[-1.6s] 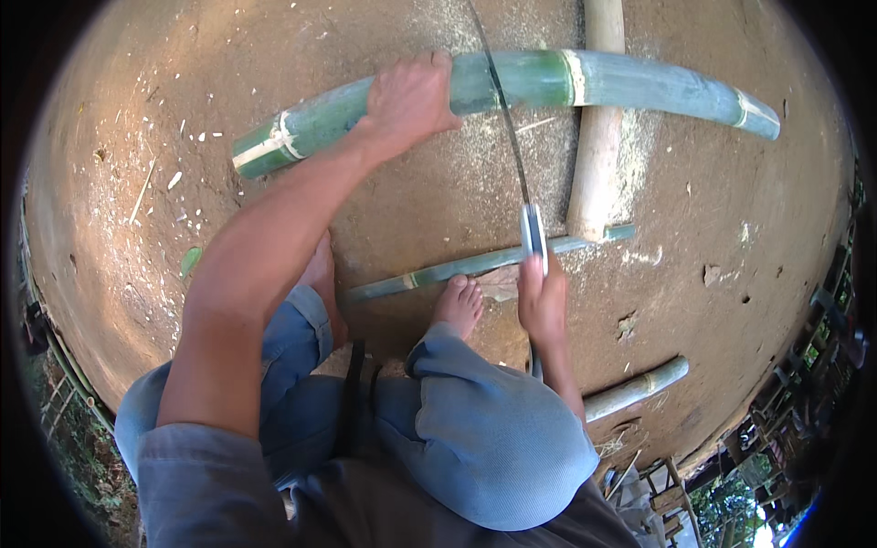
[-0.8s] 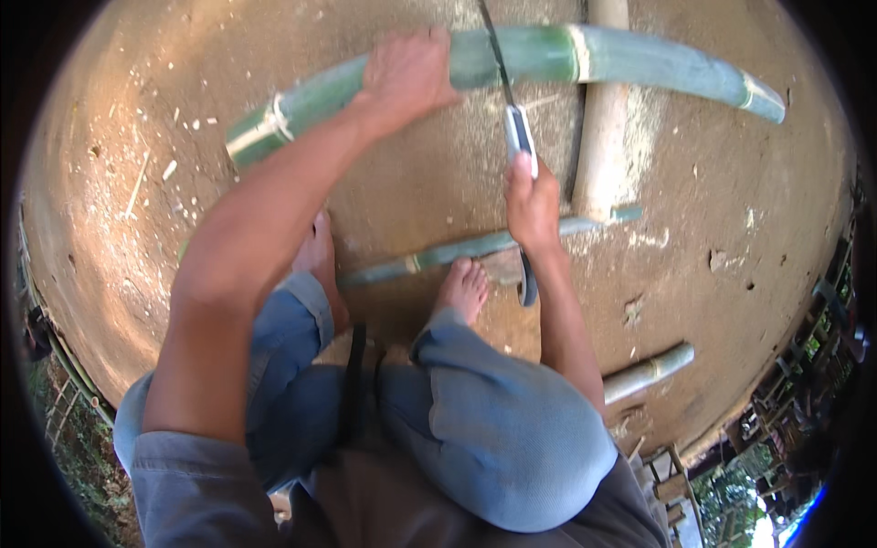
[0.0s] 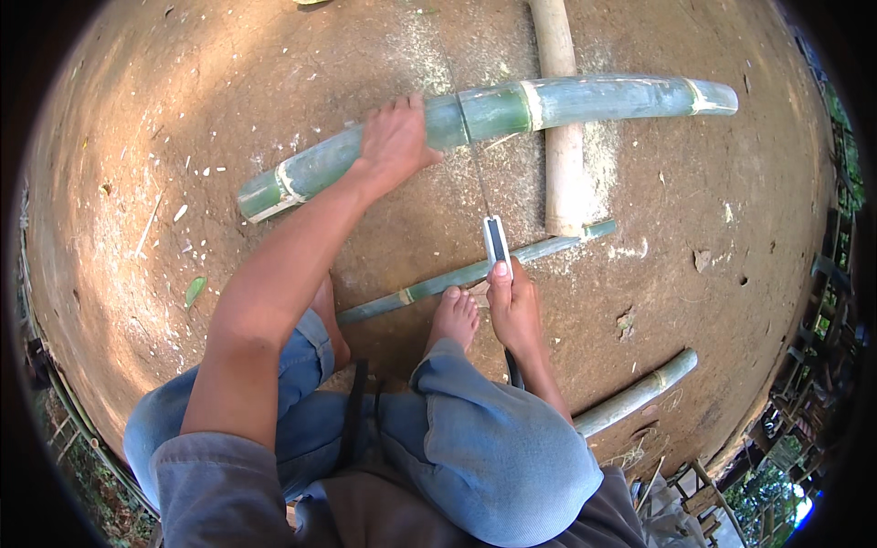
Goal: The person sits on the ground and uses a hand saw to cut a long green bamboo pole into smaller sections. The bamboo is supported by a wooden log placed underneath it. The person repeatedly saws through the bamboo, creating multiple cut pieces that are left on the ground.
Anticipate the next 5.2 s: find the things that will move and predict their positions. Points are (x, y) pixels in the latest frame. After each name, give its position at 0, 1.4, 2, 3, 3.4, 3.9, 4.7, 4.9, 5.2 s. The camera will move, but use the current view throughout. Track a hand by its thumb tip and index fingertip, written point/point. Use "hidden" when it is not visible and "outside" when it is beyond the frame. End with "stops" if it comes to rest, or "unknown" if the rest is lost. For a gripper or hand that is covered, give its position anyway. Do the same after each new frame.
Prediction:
hand saw with black and white handle: (492, 226) (490, 196) (562, 242) (518, 221) (516, 194) (533, 218) (520, 307) (512, 242) (509, 223)
thick green bamboo pole: (507, 108) (507, 128) (528, 157) (554, 145) (550, 145) (548, 150) (542, 149) (547, 141) (539, 124)
left hand: (434, 151)/(415, 103) (438, 169)/(430, 116) (443, 199)/(435, 144) (465, 176)/(464, 121) (458, 176)/(459, 122) (462, 182)/(456, 127) (457, 182)/(447, 133) (464, 174)/(451, 124) (452, 159)/(440, 119)
right hand: (499, 259)/(495, 278) (494, 247)/(493, 263) (557, 297)/(536, 299) (513, 251)/(510, 260) (517, 224)/(511, 236) (540, 254)/(516, 274) (517, 327)/(510, 333) (512, 269)/(509, 279) (511, 252)/(507, 263)

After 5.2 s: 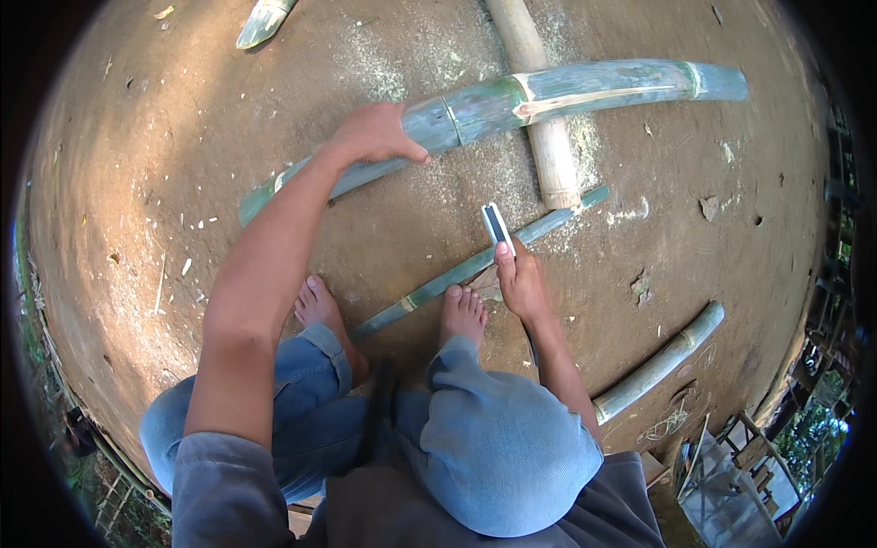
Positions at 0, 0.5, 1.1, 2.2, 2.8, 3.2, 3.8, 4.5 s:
hand saw with black and white handle: (491, 212) (555, 234) (503, 241) (492, 265) (508, 317) (525, 267) (512, 329) (498, 275)
thick green bamboo pole: (499, 105) (504, 148) (502, 151) (499, 152) (492, 153) (491, 158) (492, 153) (500, 143)
left hand: (418, 163)/(400, 125) (421, 200)/(410, 144) (412, 209)/(407, 148) (414, 213)/(404, 154) (411, 207)/(405, 150) (411, 213)/(402, 151) (405, 202)/(396, 139) (413, 203)/(404, 138)
right hand: (497, 241)/(499, 252) (571, 290)/(542, 300) (513, 278)/(495, 290) (501, 300)/(492, 304) (519, 341)/(505, 347) (529, 299)/(509, 306) (518, 346)/(504, 347) (514, 314)/(497, 318)

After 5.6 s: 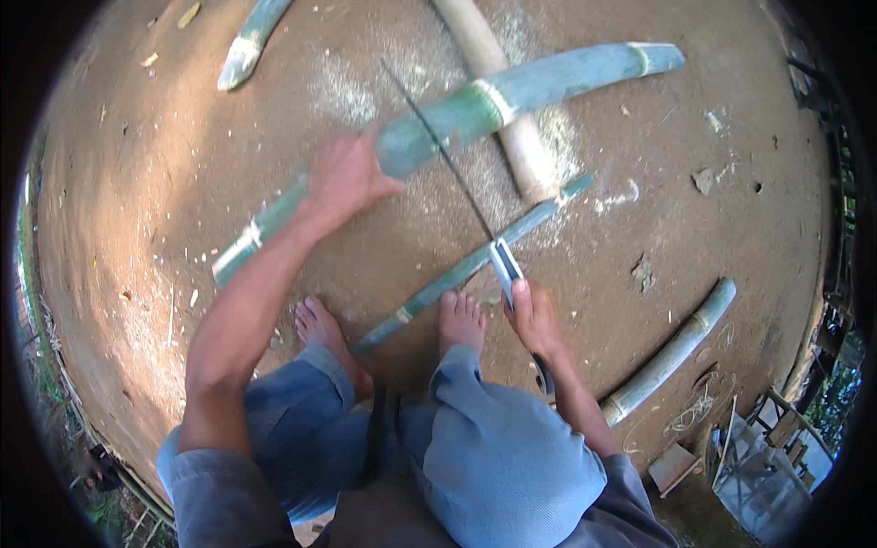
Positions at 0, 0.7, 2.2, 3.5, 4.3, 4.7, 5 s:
hand saw with black and white handle: (497, 247) (507, 250) (637, 188) stops
thick green bamboo pole: (467, 114) (475, 124) (566, 31) (586, 264) (639, 334) (620, 306) (621, 302)
pale grey-green bamboo section: (674, 352) (674, 352) (674, 352) (674, 352) (661, 363) (654, 352) (650, 356)
short green bamboo offcut: hidden (315, 211) (322, 177) stops
left hand: (398, 196)/(378, 141) (403, 192)/(380, 140) (503, 75)/(479, 75) (574, 326)/(564, 311) (563, 355)/(549, 333) (586, 372)/(566, 328) (581, 364)/(570, 332)
right hand: (517, 281)/(506, 297) (524, 300)/(518, 311) (629, 192)/(634, 189) (520, 391)/(543, 363) (590, 408)/(605, 412) (566, 393)/(590, 403) (589, 386)/(604, 391)

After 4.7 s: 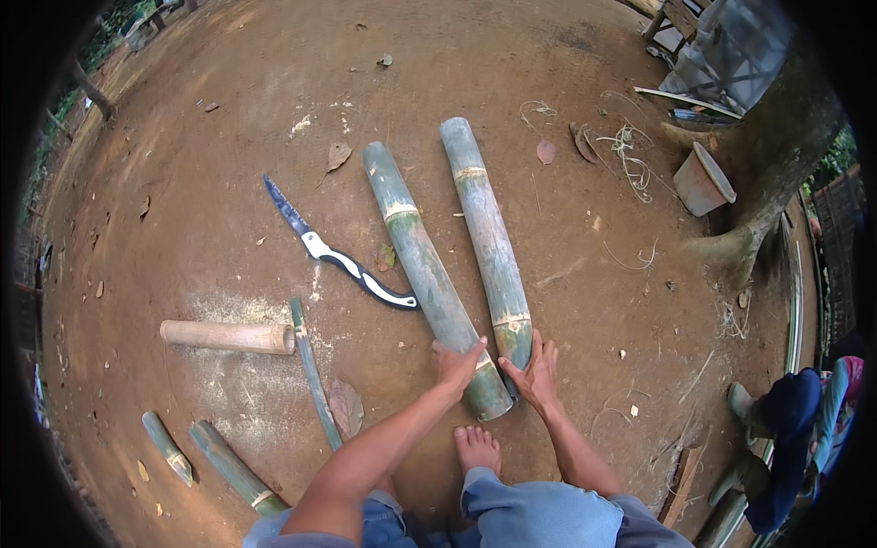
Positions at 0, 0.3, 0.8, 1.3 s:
thick green bamboo pole: (433, 281) (434, 276) (378, 310) (300, 346)
pale grey-green bamboo section: (491, 247) (502, 247) (457, 295) (337, 324)
left hand: (484, 338)/(443, 341) (480, 338)/(450, 336) (421, 373)/(407, 362) (350, 379)/(330, 367)
right hand: (503, 363)/(537, 331) (506, 335)/(535, 307) (473, 377)/(484, 344) (380, 392)/(388, 346)

